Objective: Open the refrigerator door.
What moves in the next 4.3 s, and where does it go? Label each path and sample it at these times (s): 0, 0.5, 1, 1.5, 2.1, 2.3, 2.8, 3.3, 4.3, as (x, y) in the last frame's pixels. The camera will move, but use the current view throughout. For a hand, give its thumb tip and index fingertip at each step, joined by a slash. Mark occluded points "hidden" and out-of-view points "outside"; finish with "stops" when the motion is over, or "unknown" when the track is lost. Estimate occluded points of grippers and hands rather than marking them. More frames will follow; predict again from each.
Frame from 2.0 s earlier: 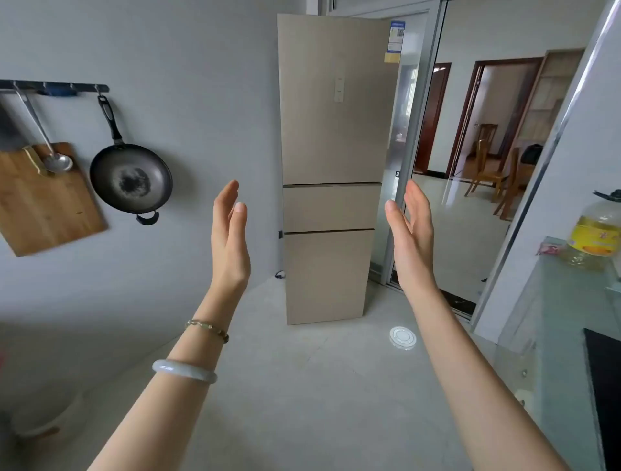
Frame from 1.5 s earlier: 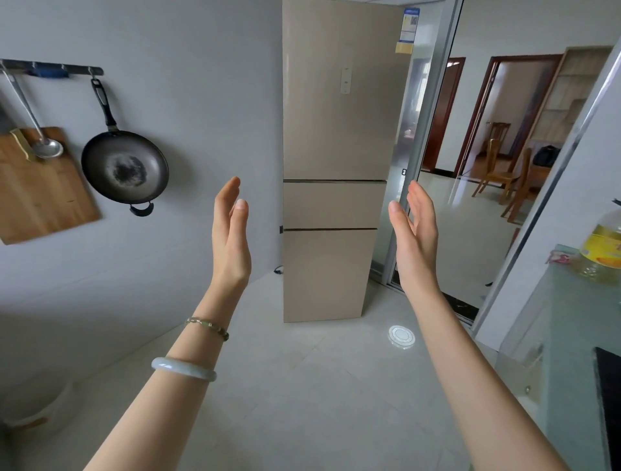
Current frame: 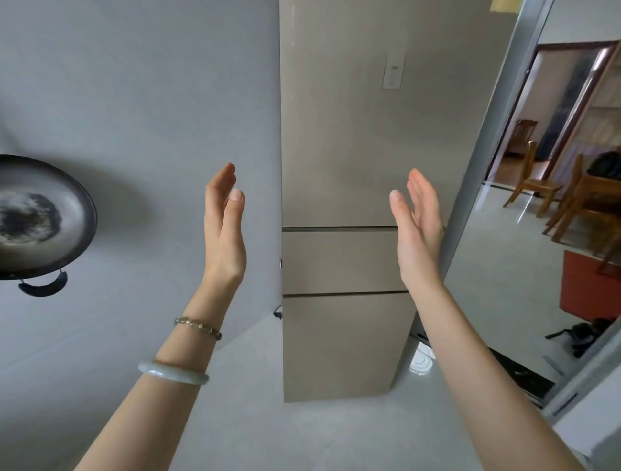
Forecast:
beige upper refrigerator door: (380, 105) (380, 105) (380, 105) (380, 105) (379, 102) (379, 101) (378, 107) (389, 108) (471, 132)
left hand: (236, 191)/(235, 168) (245, 156)/(245, 142) (249, 139)/(248, 128) (254, 133)/(251, 123) (290, 162)/(286, 162) (290, 161)/(285, 160) (294, 170)/(290, 162) (312, 183)/(303, 164) (435, 225)/(436, 207)
right hand: (391, 193)/(408, 171) (354, 157)/(367, 142) (350, 139)/(362, 127) (346, 131)/(357, 120) (292, 135)/(289, 112) (296, 138)/(301, 112) (305, 144)/(316, 118) (323, 161)/(335, 132) (460, 191)/(506, 148)

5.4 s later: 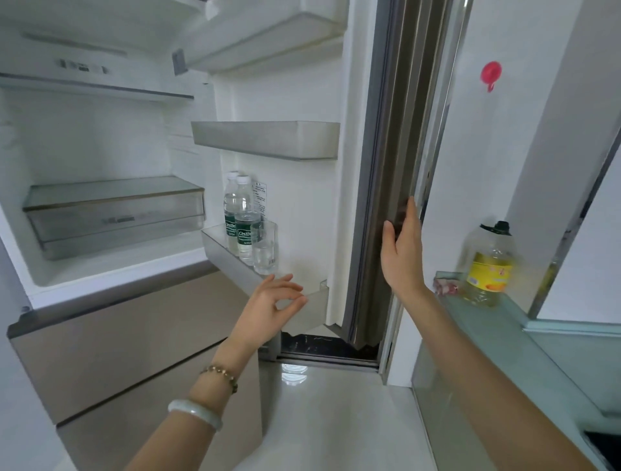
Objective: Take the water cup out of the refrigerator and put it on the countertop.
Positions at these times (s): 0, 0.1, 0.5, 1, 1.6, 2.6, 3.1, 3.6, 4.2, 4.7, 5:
beige upper refrigerator door: (306, 160) (308, 160) (312, 159) (281, 143) (281, 143) (281, 143) (281, 143) (281, 143) hidden hidden hidden
clear glass water cup: (265, 248) (265, 248) (265, 248) (265, 248) (272, 237) (305, 229) (516, 301) outside outside outside outside
left hand: (306, 299)/(309, 300) (312, 297)/(315, 295) (315, 284)/(320, 276) (210, 226)/(234, 237) (220, 221)/(243, 238) (288, 235)/(320, 263) (455, 293)/(504, 339) (579, 312)/outside outside outside outside
right hand: (387, 221)/(410, 196) (393, 219)/(416, 195) (395, 211)/(414, 186) (262, 222)/(292, 215) (259, 235)/(291, 229) (296, 222)/(329, 213) (492, 292)/(538, 288) outside outside outside outside

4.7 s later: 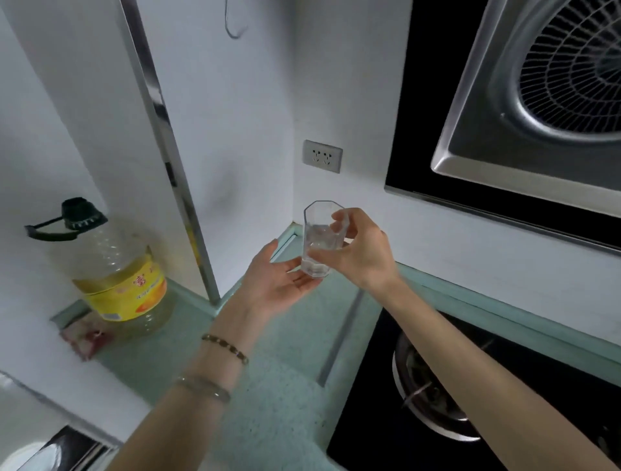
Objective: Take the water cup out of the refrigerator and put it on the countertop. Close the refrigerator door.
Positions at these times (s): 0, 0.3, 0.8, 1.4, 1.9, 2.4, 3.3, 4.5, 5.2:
clear glass water cup: (322, 239) (307, 237) (306, 266) (306, 283) (308, 285) (304, 289) stops
left hand: (285, 241)/(316, 258) (285, 242)/(304, 258) (286, 270)/(297, 283) (285, 278)/(296, 294) (290, 278)/(300, 295) (273, 242)/(273, 238) (217, 338)/(180, 275) unknown
right hand: (306, 247)/(329, 222) (293, 243)/(315, 229) (293, 267)/(311, 258) (294, 286)/(312, 278) (295, 289)/(314, 279) (312, 256)/(345, 246) (399, 315)/(414, 250) unknown

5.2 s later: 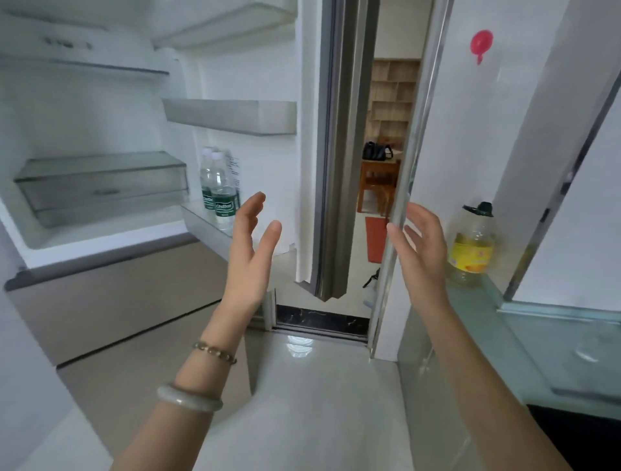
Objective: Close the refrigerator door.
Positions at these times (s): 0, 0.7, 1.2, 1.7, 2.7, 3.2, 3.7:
beige upper refrigerator door: (267, 136) (276, 137) (277, 140) (213, 155) (79, 116) (86, 114) (96, 117)
left hand: (276, 221)/(264, 194) (214, 231)/(195, 207) (235, 230)/(217, 207) (166, 257)/(143, 234) outside outside outside
right hand: (389, 226)/(404, 203) (329, 216)/(358, 194) (315, 229)/(339, 200) (242, 248)/(252, 210) outside outside outside

